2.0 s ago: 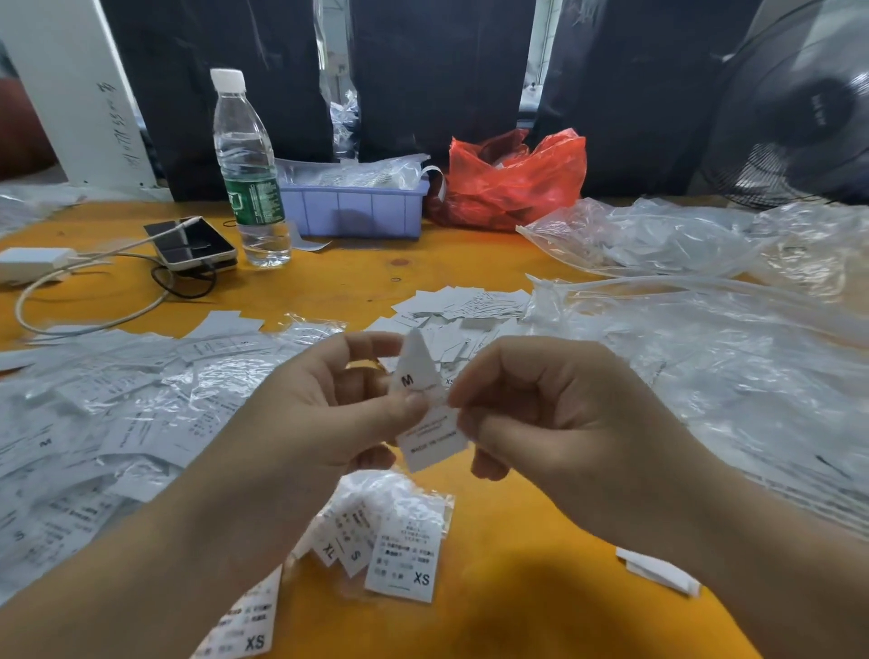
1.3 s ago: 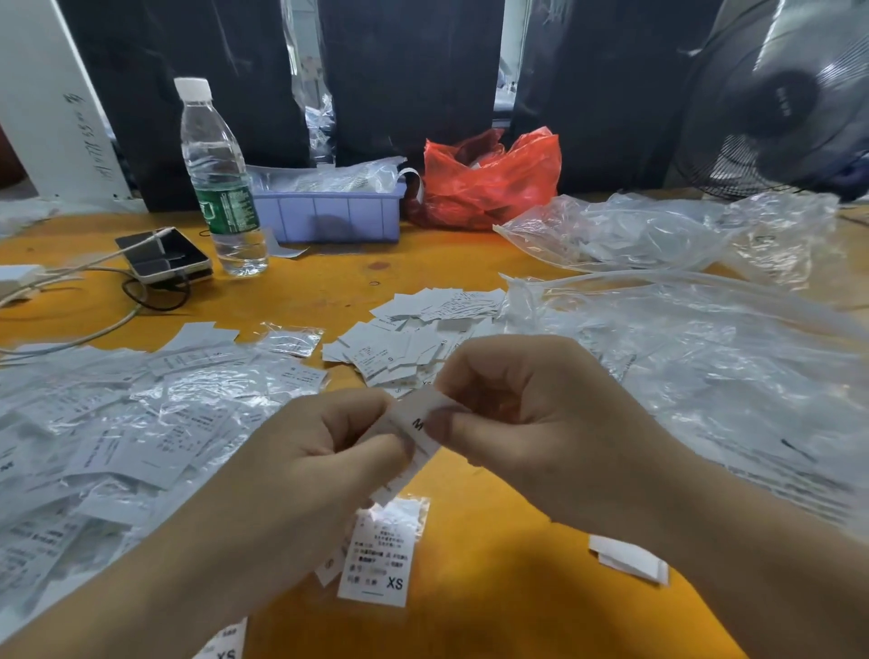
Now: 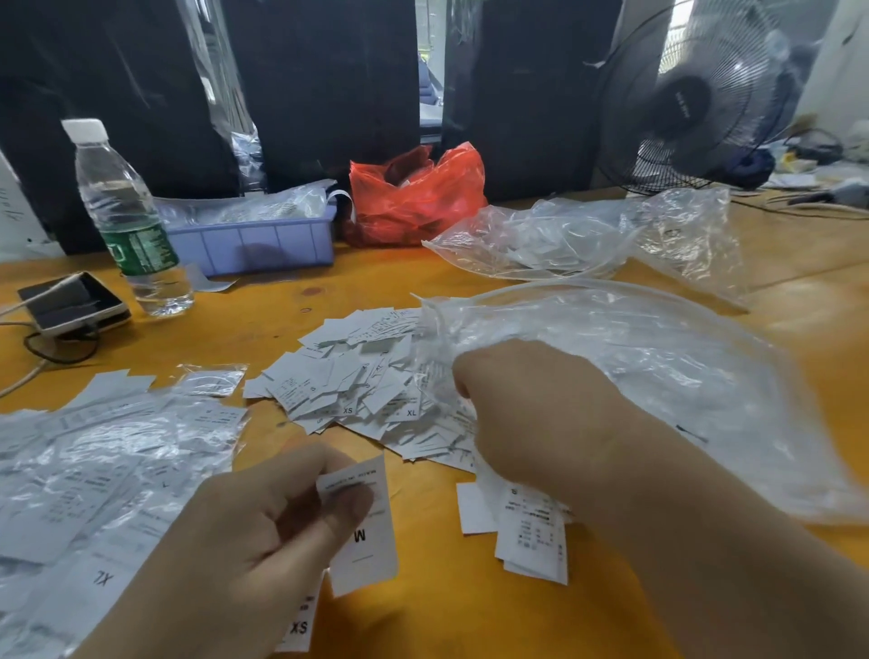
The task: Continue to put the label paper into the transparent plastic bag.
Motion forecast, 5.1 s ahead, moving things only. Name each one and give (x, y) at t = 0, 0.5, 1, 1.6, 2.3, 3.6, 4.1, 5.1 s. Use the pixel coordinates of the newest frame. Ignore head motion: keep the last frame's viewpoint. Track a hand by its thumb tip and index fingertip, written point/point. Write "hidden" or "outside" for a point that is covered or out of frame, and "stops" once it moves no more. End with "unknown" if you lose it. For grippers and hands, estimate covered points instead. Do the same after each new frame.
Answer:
white paper label marked M: hidden hidden (332, 514) (275, 483) (270, 489) (261, 471) (251, 474) (221, 407)
small transparent plastic bag: hidden hidden (390, 400) (294, 439) (291, 462) (286, 443) (303, 450) (325, 520)
right hand: (490, 410)/(456, 394) (493, 420)/(481, 421) (403, 394)/(343, 359) (320, 498)/(285, 425) (284, 520)/(268, 460) (266, 494)/(297, 498) (330, 460)/(317, 468) (279, 502)/(306, 511)

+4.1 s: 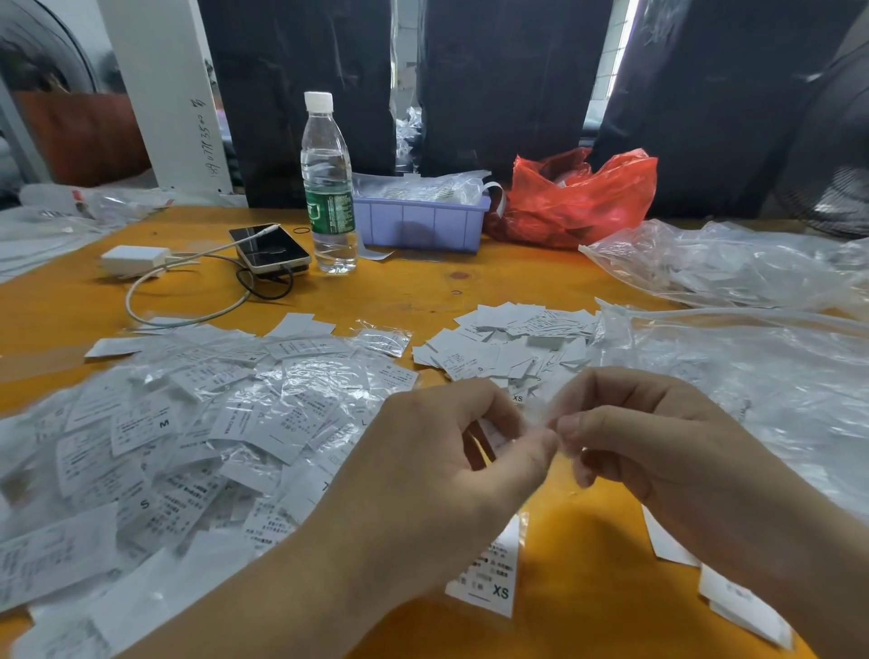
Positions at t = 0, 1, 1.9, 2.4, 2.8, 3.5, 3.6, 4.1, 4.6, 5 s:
white paper label marked M: (500, 438) (486, 369) (486, 361) (506, 397) (503, 400) (488, 368) (497, 380) (511, 409) (517, 430) (528, 443)
small transparent plastic bag: (543, 428) (561, 501) (554, 467) (545, 470) (548, 467) (559, 470) (560, 475) (575, 491) (574, 505) (574, 535)
left hand: (563, 436)/(538, 448) (495, 378)/(503, 342) (485, 374)/(509, 347) (522, 410)/(536, 391) (545, 419)/(543, 383) (505, 382)/(511, 365) (513, 395)/(524, 381) (520, 412)/(539, 401) (524, 429)/(548, 424) (543, 444)/(559, 439)
right hand: (561, 445)/(546, 448) (519, 471)/(534, 486) (535, 451)/(550, 475) (524, 459)/(539, 470) (521, 455)/(539, 462) (548, 444)/(540, 474) (533, 453)/(538, 474) (536, 468)/(542, 490) (537, 481)/(536, 511) (533, 491)/(504, 495)

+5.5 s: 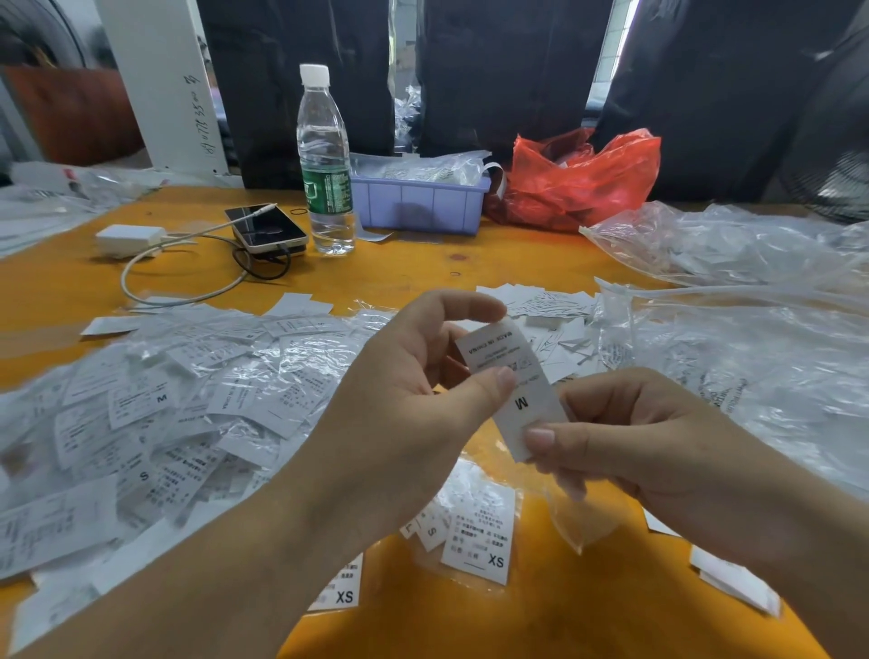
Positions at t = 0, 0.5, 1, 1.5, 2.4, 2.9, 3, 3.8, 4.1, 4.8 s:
white paper label marked M: (512, 387) (534, 408) (545, 414) (569, 421) (421, 523) hidden hidden hidden hidden hidden
small transparent plastic bag: (559, 489) (558, 475) (553, 438) (569, 425) (461, 464) (461, 464) (461, 464) hidden hidden hidden
white paper label marked L: hidden hidden hidden hidden hidden (577, 419) (577, 419) (551, 413) (557, 424) (523, 428)
left hand: (523, 375)/(525, 318) (536, 386)/(545, 325) (541, 391)/(556, 351) (537, 381)/(565, 360) (449, 405)/(466, 397) (515, 452)/(511, 419) (525, 487)/(522, 426) (494, 456)/(520, 441) (489, 456)/(521, 444) (525, 416)/(518, 432)
right hand: (532, 448)/(514, 468) (538, 429)/(512, 444) (545, 417)/(524, 437) (553, 410)/(535, 427) (523, 431)/(524, 418) (543, 416)/(533, 395) (534, 430)/(519, 400) (551, 415)/(532, 384) (549, 415)/(547, 406) (543, 439)/(532, 421)

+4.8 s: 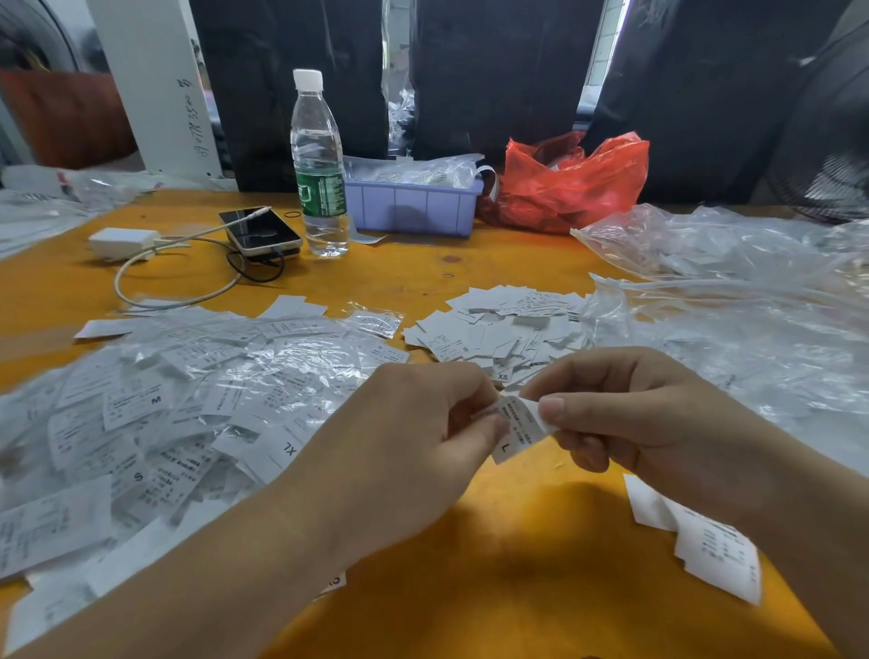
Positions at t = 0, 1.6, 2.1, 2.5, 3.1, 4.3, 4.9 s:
white paper label marked L: (511, 424) (558, 455) (559, 459) (559, 462) (559, 467) (494, 419) (489, 434)
small transparent plastic bag: hidden hidden hidden hidden (623, 359) (530, 398) (535, 426)
left hand: (514, 413)/(507, 429) (547, 435)/(549, 410) unknown
right hand: (531, 435)/(521, 418) (739, 379)/(698, 378) unknown

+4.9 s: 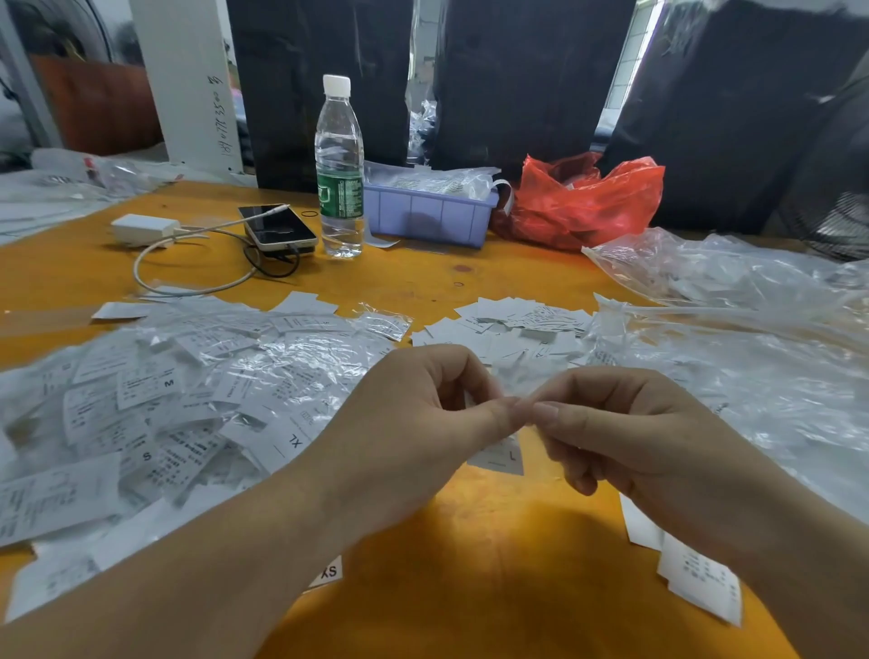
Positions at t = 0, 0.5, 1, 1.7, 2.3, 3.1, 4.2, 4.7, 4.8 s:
white paper label marked L: (496, 438) (461, 346) (496, 350) (489, 341) (492, 353) (490, 412) (502, 437) stops
small transparent plastic bag: (539, 435) (536, 410) (523, 449) (526, 447) (526, 441) (566, 418) (577, 408) stops
left hand: (551, 411)/(503, 421) (457, 342)/(467, 320) (499, 350)/(490, 299) (492, 341)/(480, 288) (503, 370)/(497, 350) (513, 432)/(523, 383) (527, 431)/(544, 397) (525, 437)/(541, 405) (523, 437)/(542, 407)
right hand: (532, 424)/(520, 438) (541, 438)/(550, 453) (523, 476)/(536, 480) (538, 464)/(539, 469) (536, 453)/(541, 466) (537, 429)/(544, 385) (547, 412)/(537, 370) (562, 420)/(533, 377) (563, 418)/(532, 378)

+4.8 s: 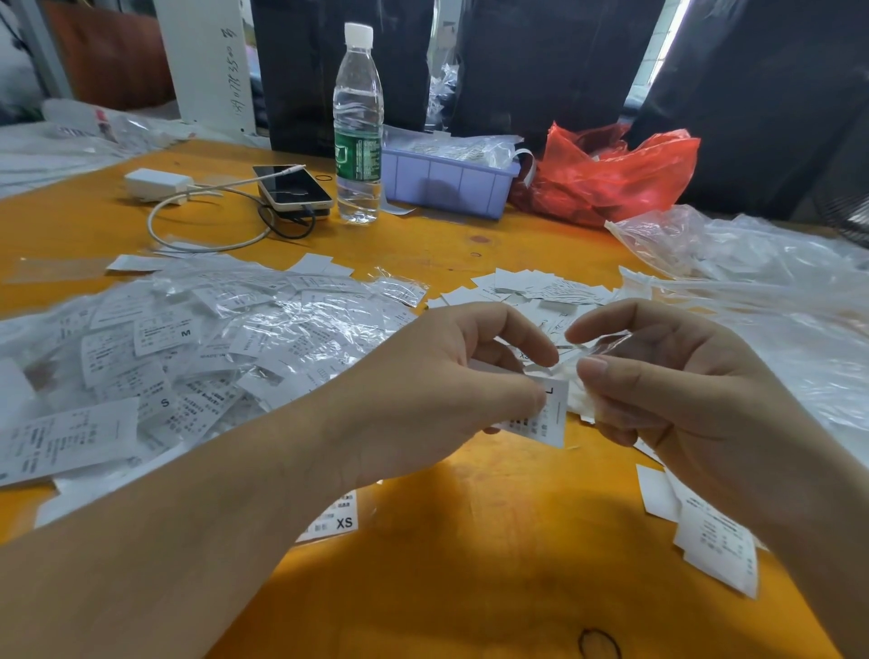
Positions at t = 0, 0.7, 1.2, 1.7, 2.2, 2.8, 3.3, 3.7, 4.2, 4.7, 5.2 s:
white paper label marked L: (521, 402) (520, 393) (518, 398) (506, 393) (517, 400) (501, 370) (512, 377) (511, 377) (513, 392) (511, 392) (515, 402)
small transparent plastic bag: (604, 372) (603, 372) (589, 385) (582, 391) (576, 408) (602, 420) (608, 421) (610, 419) (614, 422) stops
left hand: (549, 399)/(569, 370) (550, 390)/(572, 357) (544, 395)/(564, 367) (527, 375)/(540, 386) (543, 375)/(541, 397) (540, 368)/(538, 338) (542, 373)/(560, 364) (539, 378)/(560, 369) (538, 386)/(571, 384) (532, 384)/(570, 383) (539, 400)/(573, 399)
right hand: (597, 377)/(560, 340) (585, 377)/(564, 348) (573, 392)/(552, 363) (570, 400)/(546, 358) (562, 426)/(525, 384) (566, 405)/(553, 419) (579, 396)/(562, 429) (582, 399)/(578, 435) (577, 404)/(588, 448) (585, 400)/(603, 442) (575, 406)/(603, 443)

